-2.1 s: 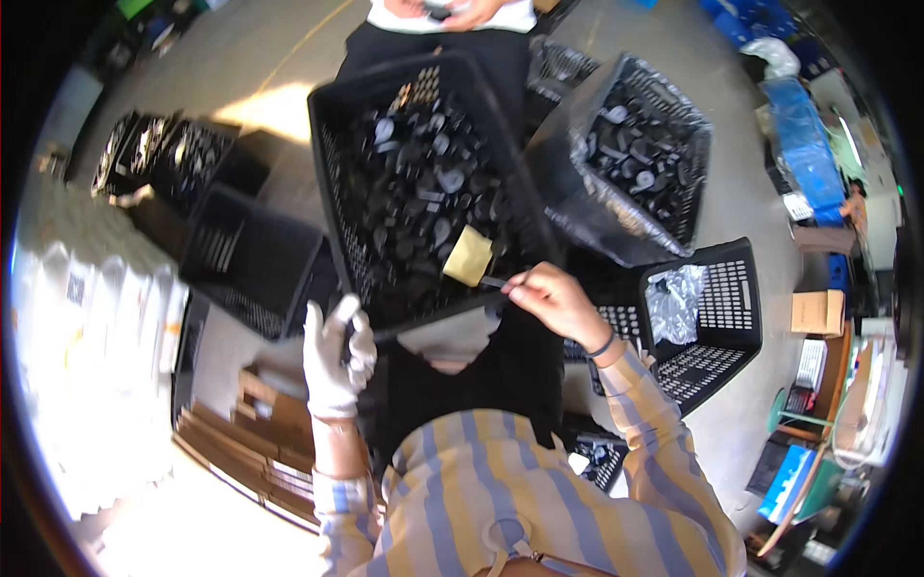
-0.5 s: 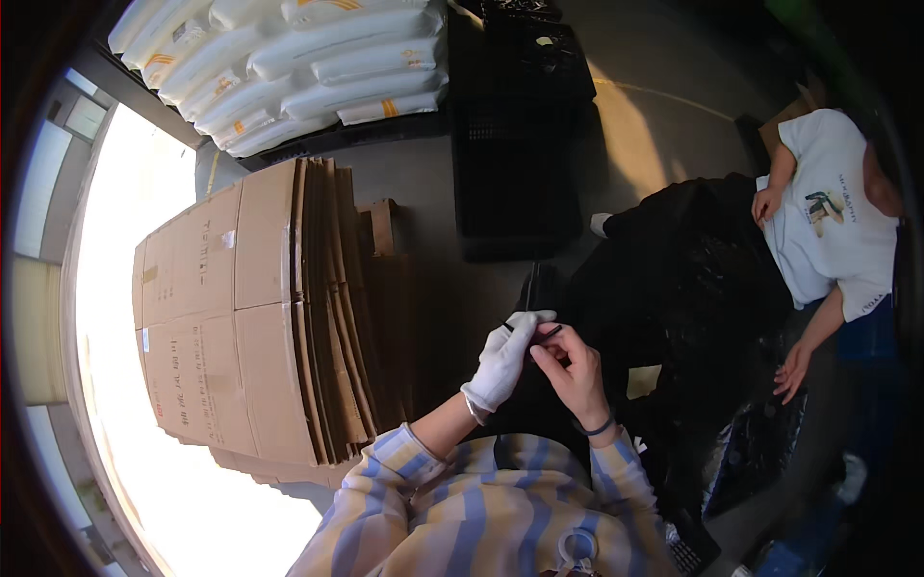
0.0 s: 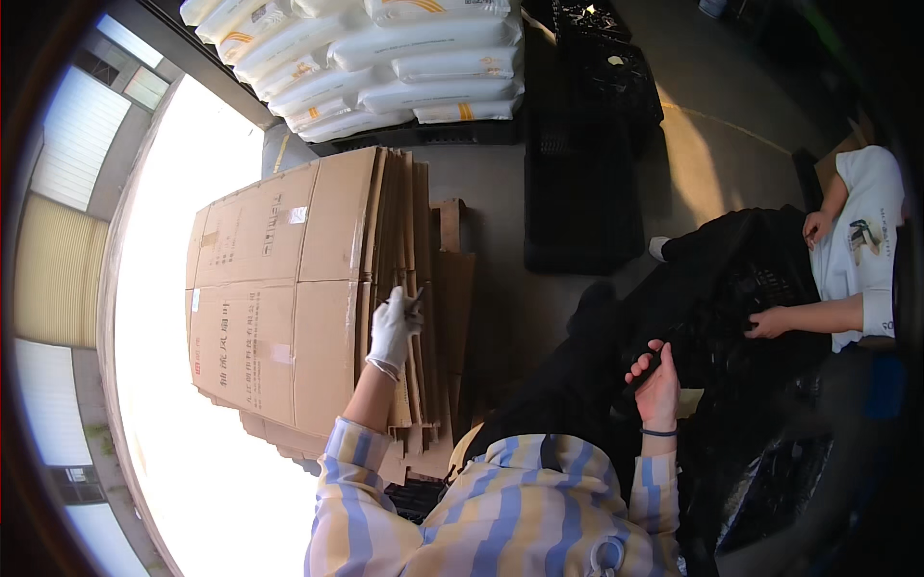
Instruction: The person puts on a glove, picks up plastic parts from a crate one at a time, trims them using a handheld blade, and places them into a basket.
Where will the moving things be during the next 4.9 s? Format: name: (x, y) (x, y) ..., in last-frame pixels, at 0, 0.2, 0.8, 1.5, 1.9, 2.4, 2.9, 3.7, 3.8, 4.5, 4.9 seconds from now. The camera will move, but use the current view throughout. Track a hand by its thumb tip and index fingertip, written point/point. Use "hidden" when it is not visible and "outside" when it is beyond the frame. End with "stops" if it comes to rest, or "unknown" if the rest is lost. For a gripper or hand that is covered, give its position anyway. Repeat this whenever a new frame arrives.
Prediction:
black-handled trimming knife: (641, 375) (696, 384) (714, 394) (737, 408) (737, 415) (737, 424) (737, 416) (734, 428) (733, 431) (705, 435) (745, 407)
small metal snips: (414, 299) (308, 323) (348, 346) stops
black round plastic part: hidden hidden hidden (711, 409) (698, 407) (709, 409) (709, 412) (706, 422) (706, 423) (679, 440) (682, 418)
left hand: (398, 296)/(417, 312) (299, 318)/(297, 327) (324, 279)/(302, 265) (691, 425)/(703, 399) (695, 370)/(692, 395) (702, 407)/(715, 386) (695, 389)/(697, 385) (680, 419)/(702, 414) (682, 429)/(699, 422) (697, 402)/(685, 440) (695, 393)/(693, 423)
right hand: (668, 343)/(650, 340) (702, 374)/(688, 371) (630, 383)/(640, 360) (726, 407)/(713, 411) (700, 419)/(705, 421) (714, 431)/(723, 406) (714, 426)/(713, 412) (701, 434)/(715, 414) (699, 433)/(724, 415) (689, 442)/(703, 429) (733, 421)/(727, 408)

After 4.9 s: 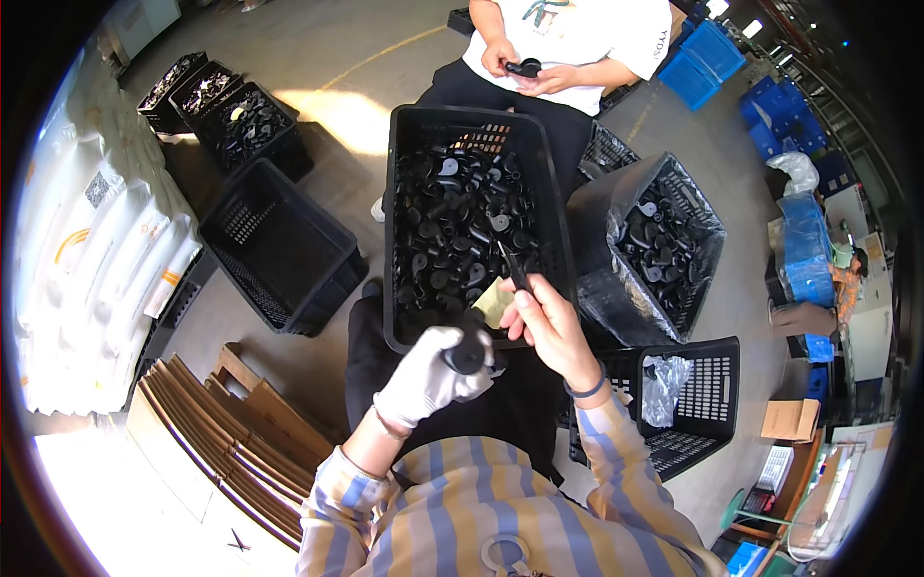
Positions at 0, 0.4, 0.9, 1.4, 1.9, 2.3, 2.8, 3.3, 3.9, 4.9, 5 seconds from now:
black-handled trimming knife: (515, 274) (502, 324) (480, 337) hidden hidden hidden (503, 349) (489, 328) (496, 328) (514, 329) (509, 328)
black round plastic part: (465, 351) (436, 325) (438, 337) (438, 340) (448, 337) (462, 347) (425, 339) (449, 339) (455, 329) (468, 337) (470, 341)
left hand: (450, 324)/(483, 340) (418, 291)/(447, 320) (431, 305)/(445, 314) (441, 310)/(440, 320) (469, 335)/(449, 325) (484, 352)/(464, 329) (452, 347)/(448, 332) (410, 309)/(453, 318) (463, 337)/(437, 293) (438, 326)/(445, 300) (446, 329)/(450, 304)
right hand: (515, 299)/(501, 294) (515, 334)/(503, 322) (497, 359)/(484, 335) (502, 363)/(472, 329) (481, 347)/(483, 346) (479, 351)/(474, 360) (499, 341)/(488, 376) (472, 351)/(472, 339) (481, 344)/(484, 335) stops

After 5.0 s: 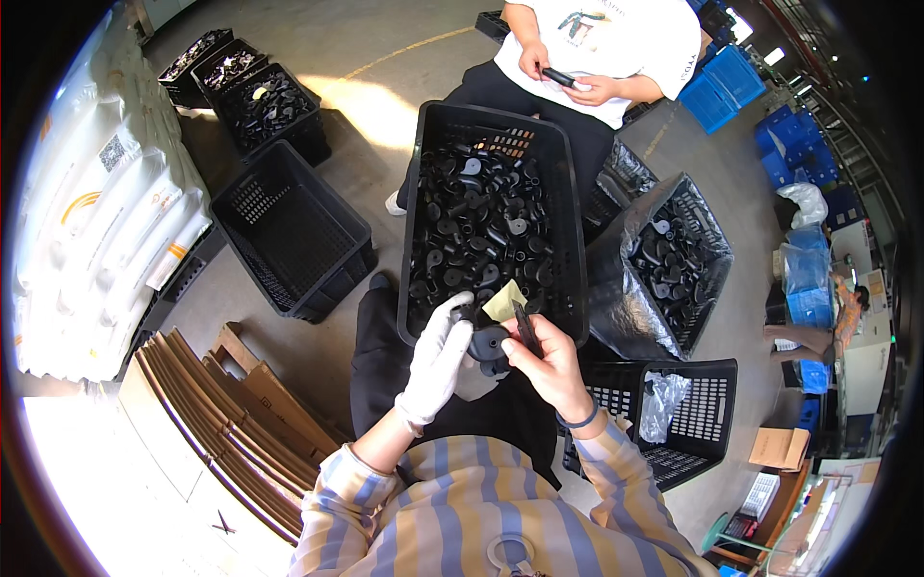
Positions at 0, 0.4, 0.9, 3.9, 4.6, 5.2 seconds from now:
left hand: (465, 324)/(469, 301) (478, 325)/(479, 321) (451, 316)/(467, 313) (449, 347)/(461, 335) (446, 310)/(445, 309) (499, 341)/(502, 338)
right hand: (501, 345)/(504, 332) (494, 337)/(495, 340) (499, 333)/(492, 337) (525, 283)/(516, 296) (499, 305)/(504, 291) (489, 307)/(485, 286)

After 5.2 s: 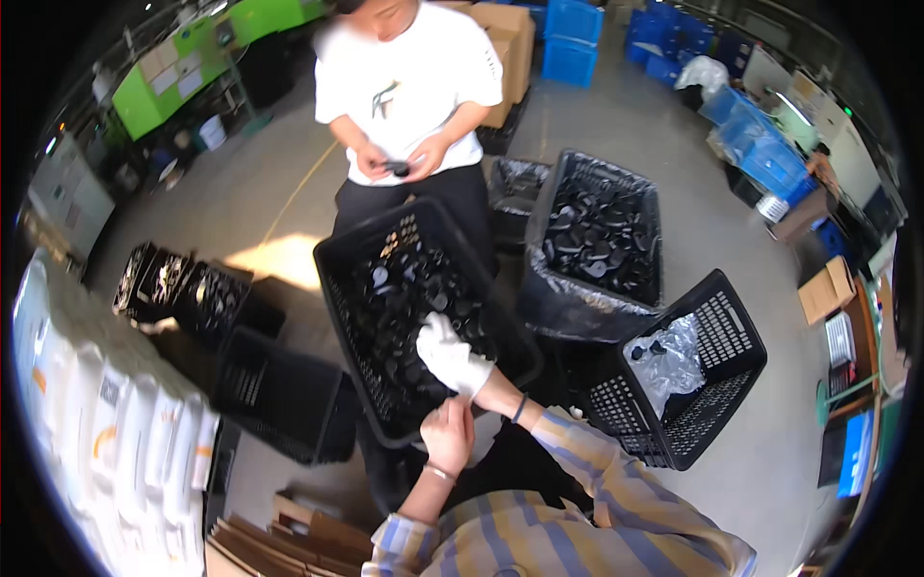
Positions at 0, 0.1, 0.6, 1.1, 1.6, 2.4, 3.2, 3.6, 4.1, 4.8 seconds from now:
black-handled trimming knife: hidden hidden (444, 345) (444, 345) hidden hidden hidden hidden (480, 334) (449, 330)
left hand: (464, 408)/(463, 405) (465, 403)/(459, 400) (487, 426)/(480, 431) (480, 418)/(472, 415) (496, 422)/(491, 418) (511, 427)/(513, 427) (477, 404)/(474, 397) (492, 407)/(493, 401) (436, 353)/(425, 338) (444, 361)/(427, 340)
right hand: (440, 386)/(428, 371) (453, 371)/(444, 357) (469, 365)/(459, 353) (466, 408)/(459, 399) (431, 387)/(425, 360) (468, 344)/(458, 335) (451, 386)/(453, 361) (452, 367)/(462, 337) (485, 345)/(483, 355) (442, 346)/(441, 341)

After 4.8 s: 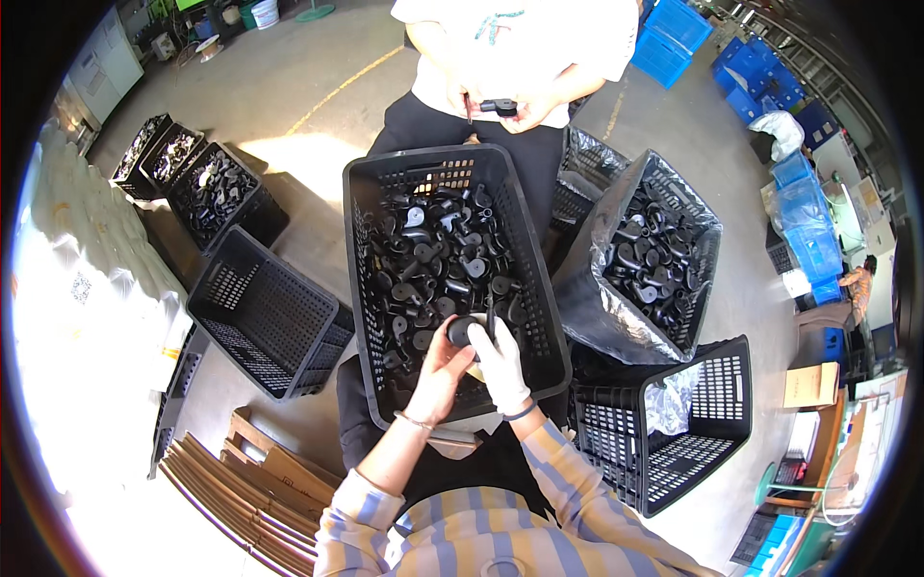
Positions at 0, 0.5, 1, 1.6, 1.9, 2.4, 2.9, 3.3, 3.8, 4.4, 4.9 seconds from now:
black-handled trimming knife: (491, 320) hidden hidden hidden (464, 340) (462, 344) (440, 341) (470, 346) (509, 353) (556, 359) (517, 386)
black round plastic part: (463, 333) (472, 397) (481, 373) (491, 341) (494, 361) (490, 369) (480, 374) (487, 380) (484, 374) (488, 400) (482, 392)
left hand: (470, 348)/(456, 316) (463, 388)/(480, 388) (456, 366)/(465, 350) (481, 360)/(477, 340) (486, 379)/(484, 360) (479, 390)/(482, 374) (476, 387)/(469, 377) (460, 379)/(480, 386) (472, 399)/(494, 403) (467, 406)/(503, 413) (457, 407)/(456, 389)
right hand: (474, 330)/(471, 322) (472, 365)/(459, 363) (461, 351)/(471, 343) (519, 324)/(492, 333) (517, 330)/(496, 352) (509, 334)/(494, 351) (499, 341)/(494, 343) (477, 365)/(485, 352) (519, 344)/(493, 346) (538, 354)/(518, 340) (491, 399)/(488, 399)

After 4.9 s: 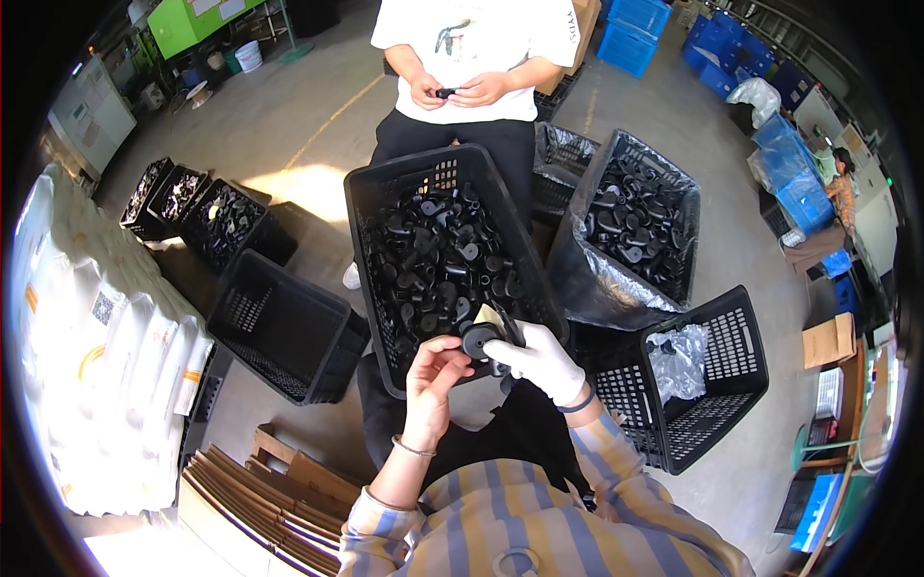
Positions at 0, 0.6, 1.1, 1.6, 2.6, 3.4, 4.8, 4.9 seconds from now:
black-handled trimming knife: (511, 330) (519, 325) (514, 342) (501, 362) (486, 364) hidden (512, 330) (514, 328)
black round plastic part: (481, 342) (480, 351) (492, 385) (462, 358) (458, 349) (488, 378) (477, 356) (477, 354)
left hand: (460, 359)/(457, 343) (473, 363)/(476, 349) (464, 363)/(490, 365) (437, 360)/(472, 342) (454, 367)/(461, 352) (492, 400)/(478, 363) (473, 376)/(472, 361) (471, 373)/(467, 366)
right hand: (489, 344)/(487, 348) (498, 347)/(488, 334) (496, 355)/(485, 342) (523, 350)/(510, 331) (510, 368)/(507, 352) (504, 368)/(516, 376) (491, 337)/(494, 340) (492, 334)/(496, 338)

